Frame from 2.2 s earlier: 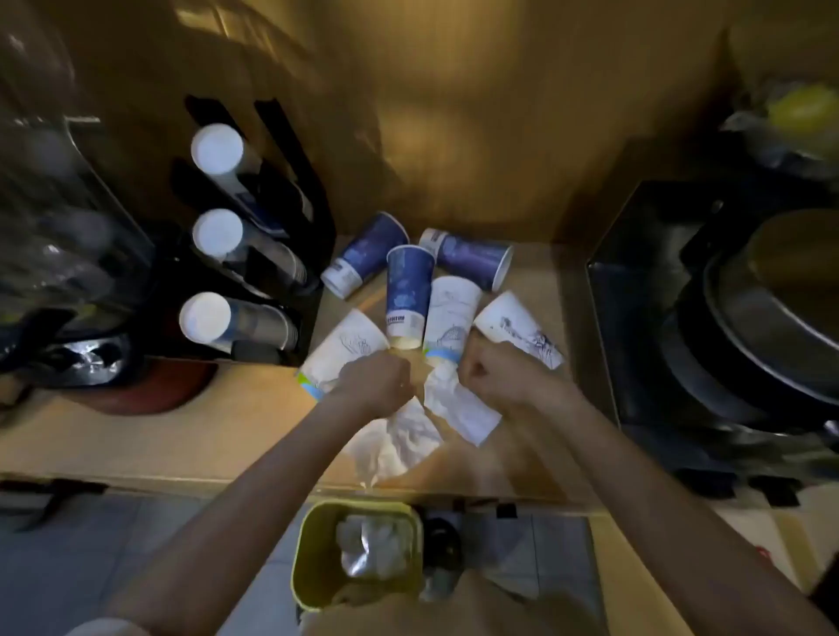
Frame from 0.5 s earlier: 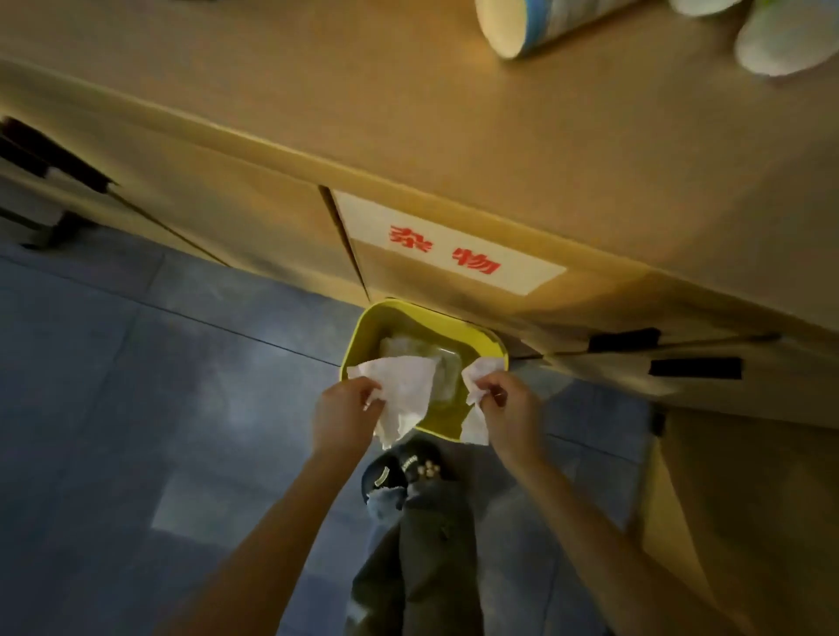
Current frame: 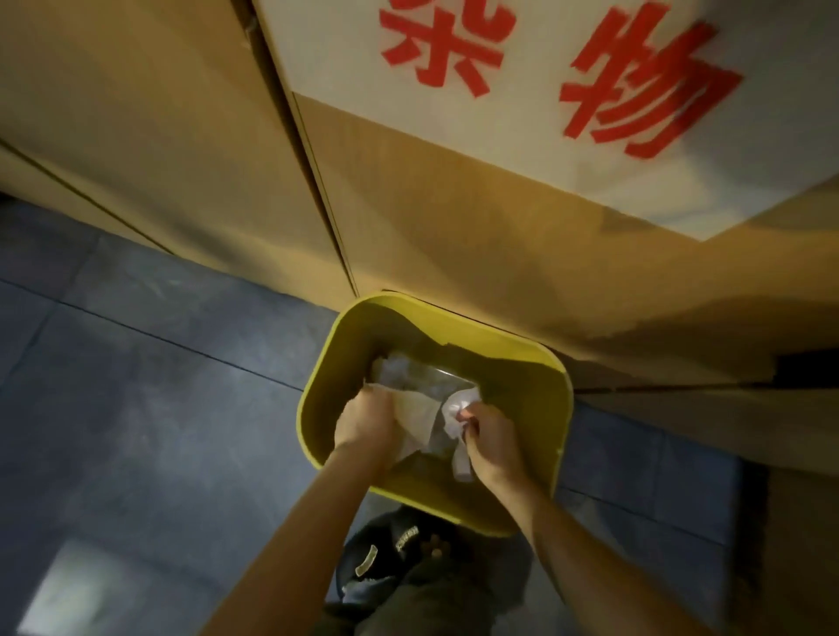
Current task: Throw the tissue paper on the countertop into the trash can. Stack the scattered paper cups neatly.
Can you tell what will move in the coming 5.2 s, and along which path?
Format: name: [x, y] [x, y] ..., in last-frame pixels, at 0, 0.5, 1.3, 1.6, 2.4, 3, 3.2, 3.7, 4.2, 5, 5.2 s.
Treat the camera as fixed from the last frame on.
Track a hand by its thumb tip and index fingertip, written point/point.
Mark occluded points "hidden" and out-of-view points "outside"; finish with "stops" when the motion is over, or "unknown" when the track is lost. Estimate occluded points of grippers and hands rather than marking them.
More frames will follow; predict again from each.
crumpled white tissue: [409, 418] [417, 400] stops
left hand: [386, 414]/[390, 410] [403, 420]/[396, 402] unknown
right hand: [471, 421]/[456, 420] [476, 407]/[462, 398] unknown

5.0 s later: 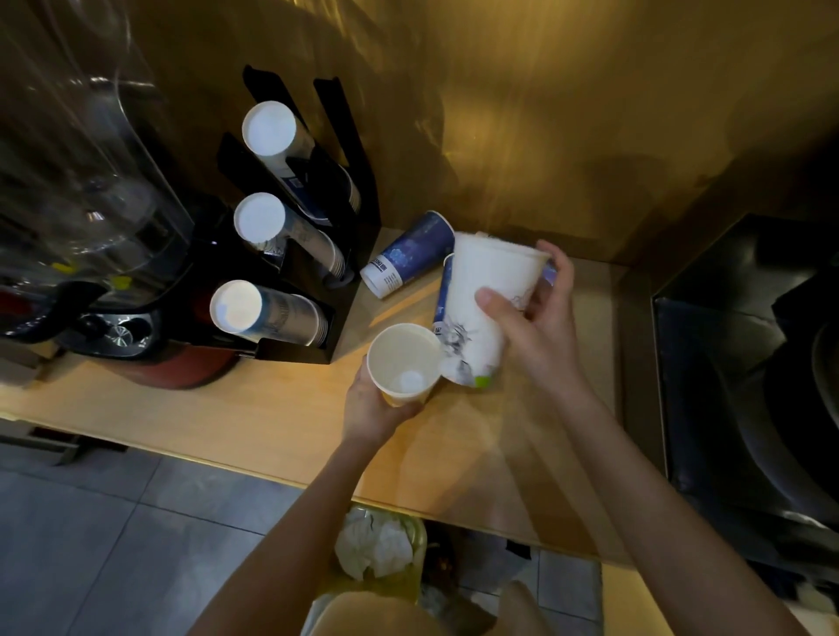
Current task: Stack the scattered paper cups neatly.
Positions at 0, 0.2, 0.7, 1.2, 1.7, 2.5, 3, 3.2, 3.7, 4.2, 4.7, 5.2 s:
white paper cup with blue-green band: [404, 380] [401, 386] [407, 375] [359, 352] [356, 342] stops
white paper cup with blue-green band: [404, 362] [395, 371] [407, 364] [361, 342] hidden hidden hidden hidden hidden hidden hidden hidden
white paper cup with dark drawing: [482, 308] [424, 315] [404, 358] [356, 334] stops
blue paper cup: [444, 291] [444, 291] [444, 291] [444, 291] [444, 291] [460, 289] [470, 302] [466, 317] [453, 334] [453, 346] [445, 345] [434, 325]
blue paper cup: [521, 269] [521, 269] [521, 269] [521, 269] [521, 269] [513, 268] [527, 289] [532, 290] [517, 237] [496, 250] [448, 315] [436, 310]
left hand: [429, 406]/[386, 353] [430, 407]/[389, 351] [422, 389]/[387, 346] [387, 371]/[344, 332] [408, 403]/[374, 399] [478, 334]/[436, 310] [477, 353]/[440, 307] [477, 366]/[436, 318] [462, 377]/[436, 347] [468, 375]/[435, 341] [469, 369]/[434, 337] [445, 357]/[410, 330]
right hand: [475, 295]/[534, 241] [402, 345]/[466, 272] [389, 400]/[426, 324] [352, 372]/[377, 300] [451, 330]/[461, 289] [528, 306]/[556, 257] [539, 292]/[576, 263] [562, 272]/[595, 258] [573, 190]/[576, 168] [484, 234]/[484, 173] [424, 334]/[435, 274] [462, 239]/[459, 242]

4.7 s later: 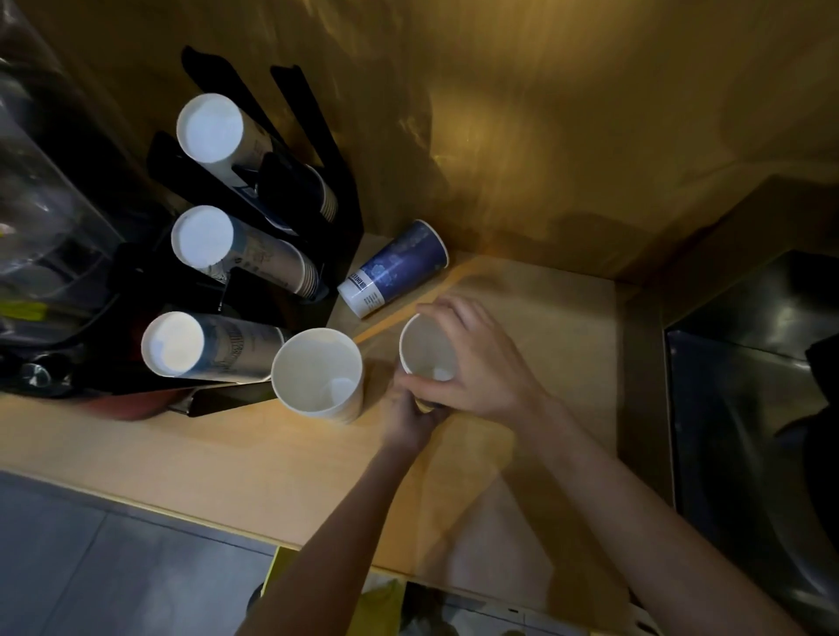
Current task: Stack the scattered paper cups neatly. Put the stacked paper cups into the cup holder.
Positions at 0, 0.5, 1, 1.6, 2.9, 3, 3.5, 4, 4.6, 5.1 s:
blue paper cup: [427, 380] [416, 355] [419, 353] [417, 350] [440, 343] [457, 344] [313, 236] [63, 71] [90, 28] [199, 95]
blue paper cup: [431, 348] [420, 332] [422, 338] [420, 333] [450, 329] [472, 315] [359, 158] hidden hidden hidden
blue paper cup: [396, 268] [396, 268] [400, 263] [468, 199] [458, 306] [479, 296] [347, 137] hidden hidden hidden
left hand: [454, 407]/[417, 365] [429, 389]/[391, 355] [431, 385]/[403, 358] [430, 381]/[390, 353] [448, 390]/[416, 342] [461, 402]/[427, 344] [289, 301]/[198, 190] outside [20, 5]/outside [220, 114]/[164, 19]
right hand: [399, 381]/[415, 305] [449, 261]/[446, 263] [414, 228]/[423, 263] [513, 174]/[510, 193] [442, 335]/[491, 286] [468, 318]/[505, 284] [420, 185]/[384, 216] [232, 157]/[238, 171] [212, 117]/[230, 123] [222, 121]/[214, 81]

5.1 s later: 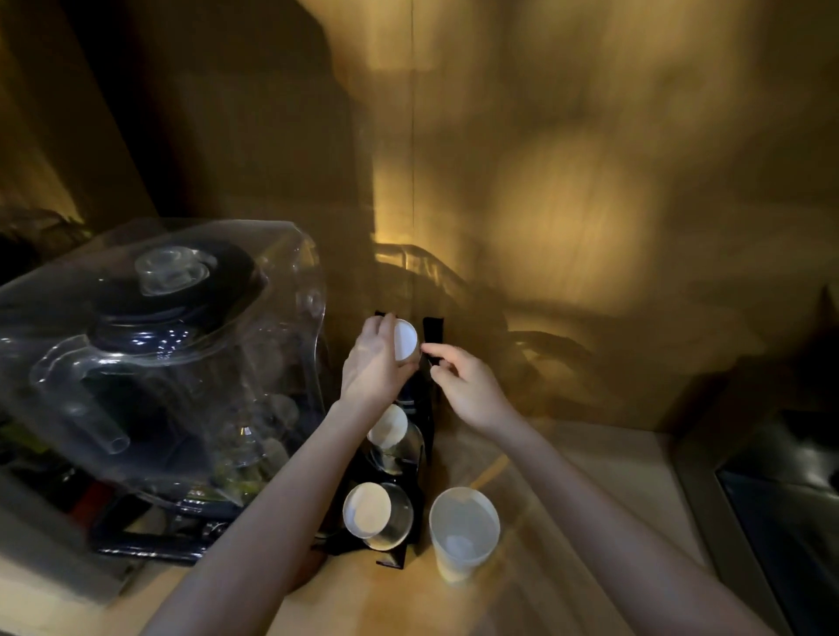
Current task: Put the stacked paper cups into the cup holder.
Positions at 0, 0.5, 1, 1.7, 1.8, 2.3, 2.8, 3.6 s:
white paper cup with blue-green band: [461, 539] [461, 539] [475, 533] [489, 497] [492, 485] [418, 439] [354, 495] [367, 509]
white paper cup with dark drawing: [464, 525] [464, 525] [478, 515] [493, 490] [497, 478] hidden hidden hidden
left hand: [421, 354]/[392, 309] [420, 363]/[398, 317] [491, 526]/[470, 469] [514, 540]/[466, 441] [510, 530]/[470, 424] [415, 572]/[384, 482] [363, 537]/[315, 449] [369, 535]/[348, 465]
right hand: [437, 362]/[423, 339] [462, 413]/[449, 384] [488, 518]/[491, 504] [521, 483]/[515, 549] [515, 467]/[492, 545] [412, 498]/[409, 439] [344, 559]/[368, 469] [371, 530]/[368, 473]

